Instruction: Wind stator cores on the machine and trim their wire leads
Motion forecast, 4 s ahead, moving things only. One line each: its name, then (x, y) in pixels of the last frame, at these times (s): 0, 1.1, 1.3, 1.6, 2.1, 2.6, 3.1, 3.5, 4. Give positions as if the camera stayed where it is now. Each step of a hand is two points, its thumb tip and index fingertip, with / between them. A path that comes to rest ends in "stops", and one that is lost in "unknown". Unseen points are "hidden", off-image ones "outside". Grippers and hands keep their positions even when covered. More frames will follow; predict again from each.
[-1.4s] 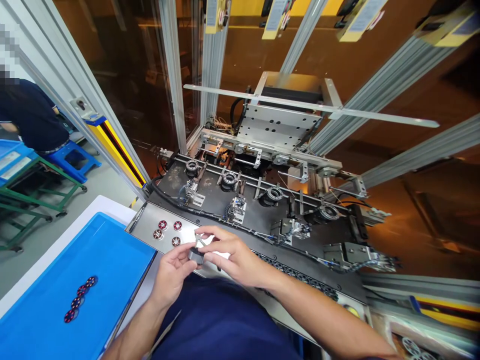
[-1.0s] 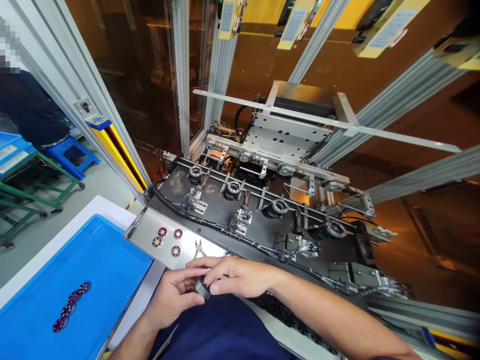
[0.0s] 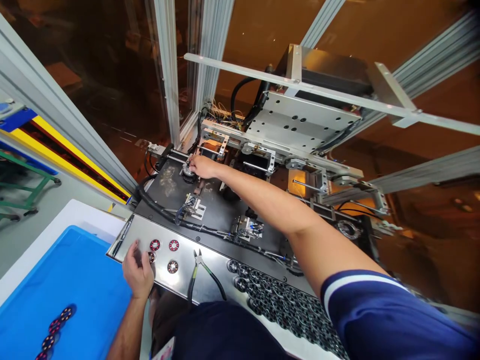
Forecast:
dark ring-shaped stator core: hidden hidden hidden hidden hidden (231, 261) (248, 298) (255, 319) (250, 186)
left hand: (145, 252)/(136, 242) (147, 251)/(137, 242) (146, 252)/(136, 242) (152, 271)/(135, 257) (219, 284)/(225, 273) (237, 273)/(232, 266) (247, 304)/(236, 286) (251, 324)/(249, 302) (238, 294)/(245, 285)
right hand: (186, 172)/(186, 168) (186, 172)/(189, 167) (185, 173)/(188, 168) (187, 174)/(188, 168) (201, 175)/(189, 160) (273, 287)/(269, 269) (266, 321)/(254, 303) (278, 340)/(268, 347) (253, 197)/(252, 204)

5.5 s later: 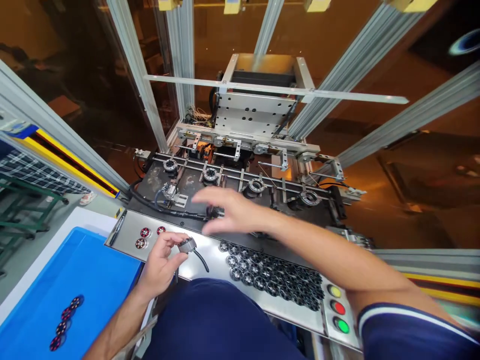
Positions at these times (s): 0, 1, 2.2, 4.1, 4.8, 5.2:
dark ring-shaped stator core: (187, 245) hidden (255, 181) (252, 175) stops
dark ring-shaped stator core: hidden hidden (230, 266) hidden (311, 188) (313, 186)
left hand: (186, 252)/(180, 241) (218, 262)/(219, 251) (232, 281)/(238, 272) (224, 261)/(216, 237) (214, 258)/(206, 240) (211, 259)/(203, 241)
right hand: (200, 222)/(192, 198) (255, 208)/(250, 214) (253, 185)/(257, 185) unknown

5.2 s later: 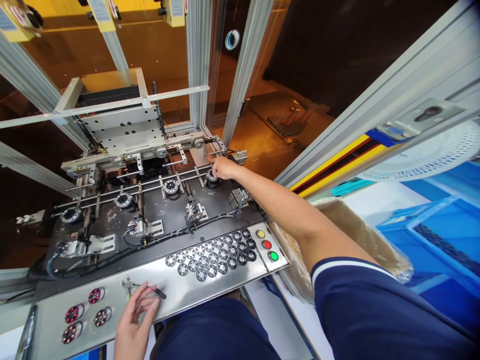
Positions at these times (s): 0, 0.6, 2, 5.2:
left hand: (155, 302)/(147, 284) (151, 310)/(144, 293) (172, 204)/(174, 192) (69, 344)/(62, 343)
right hand: (210, 178)/(209, 171) (215, 190)/(211, 182) (262, 267)/(266, 253) unknown

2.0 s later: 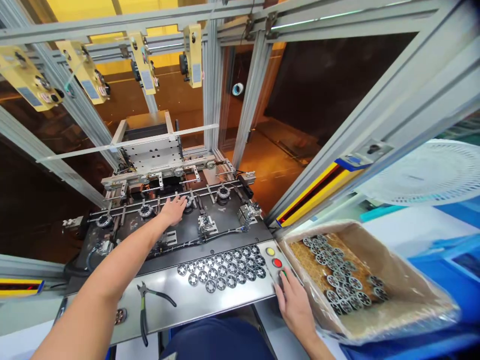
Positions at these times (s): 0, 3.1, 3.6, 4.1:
left hand: (188, 215)/(190, 205) (91, 338)/(85, 336) (90, 338)/(84, 338) (86, 328)/(81, 330)

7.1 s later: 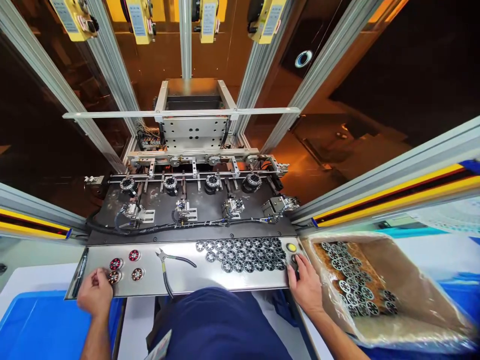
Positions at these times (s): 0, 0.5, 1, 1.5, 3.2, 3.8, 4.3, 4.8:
right hand: (289, 267)/(294, 254) (289, 269)/(294, 257) (292, 275)/(299, 260) (291, 279)/(298, 259) unknown

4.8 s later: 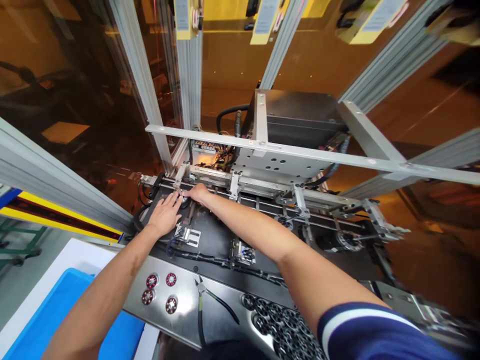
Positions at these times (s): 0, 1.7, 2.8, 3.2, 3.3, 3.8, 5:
left hand: (179, 214)/(183, 198) (226, 227)/(232, 206) (292, 235)/(291, 216) (287, 231)/(293, 212) (288, 232)/(294, 212) (292, 234)/(295, 215) (342, 251)/(370, 232)
right hand: (180, 189)/(184, 188) (230, 192)/(232, 194) (288, 213)/(287, 209) unknown

